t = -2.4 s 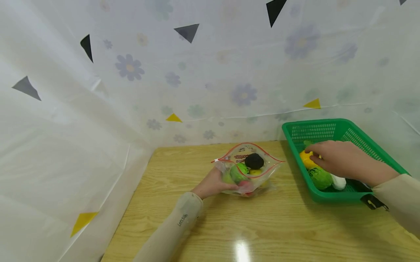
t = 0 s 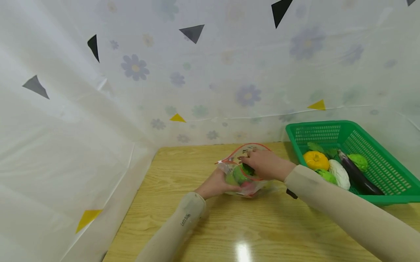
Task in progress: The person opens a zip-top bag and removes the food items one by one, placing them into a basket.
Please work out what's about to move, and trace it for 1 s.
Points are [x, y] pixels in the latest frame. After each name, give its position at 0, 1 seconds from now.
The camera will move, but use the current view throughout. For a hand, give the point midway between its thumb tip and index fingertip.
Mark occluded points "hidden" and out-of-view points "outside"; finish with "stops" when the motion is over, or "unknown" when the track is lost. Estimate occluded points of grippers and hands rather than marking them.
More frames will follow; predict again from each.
black avocado: [249, 168] [304, 163]
right hand: [247, 167] [305, 165]

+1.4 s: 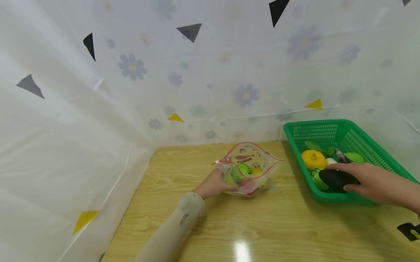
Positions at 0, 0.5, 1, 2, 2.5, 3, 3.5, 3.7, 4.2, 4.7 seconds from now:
black avocado: [338, 179] [339, 183] [338, 187] stops
bumpy green gourd: [241, 172] [241, 172] [241, 172] [241, 172] [241, 172] [237, 174] [237, 175] [237, 175] [238, 172] [247, 165]
right hand: [335, 179] [335, 182] [336, 187] [253, 168] [242, 169] [240, 172] [240, 171] [240, 170] [240, 170] [249, 164]

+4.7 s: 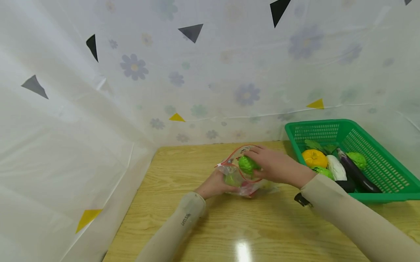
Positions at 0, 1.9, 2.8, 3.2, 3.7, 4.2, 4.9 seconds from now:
bumpy green gourd: [248, 164] [364, 182] [369, 182] stops
right hand: [250, 164] [366, 177] [258, 169] [242, 171] [236, 176] stops

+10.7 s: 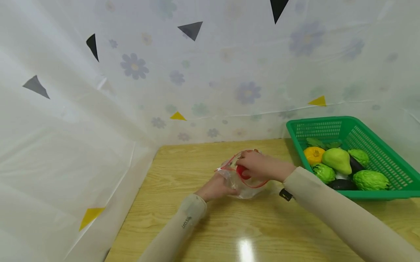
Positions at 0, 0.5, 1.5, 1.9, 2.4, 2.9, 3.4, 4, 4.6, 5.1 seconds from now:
clear zip-top bag with red seal: [243, 177] [250, 174] [251, 175] [251, 175] [245, 175] [244, 175] [245, 177] [245, 176] [245, 178] hidden
small red fruit: [243, 172] [291, 158] [328, 182] stops
oblong yellow fruit: [257, 174] [257, 174] [257, 174] [257, 174] [257, 174] hidden hidden [248, 176] [245, 166] hidden
right hand: [242, 172] [290, 158] [325, 182] [300, 174] [254, 177] [254, 176] [255, 177] [249, 177] [247, 169] unknown

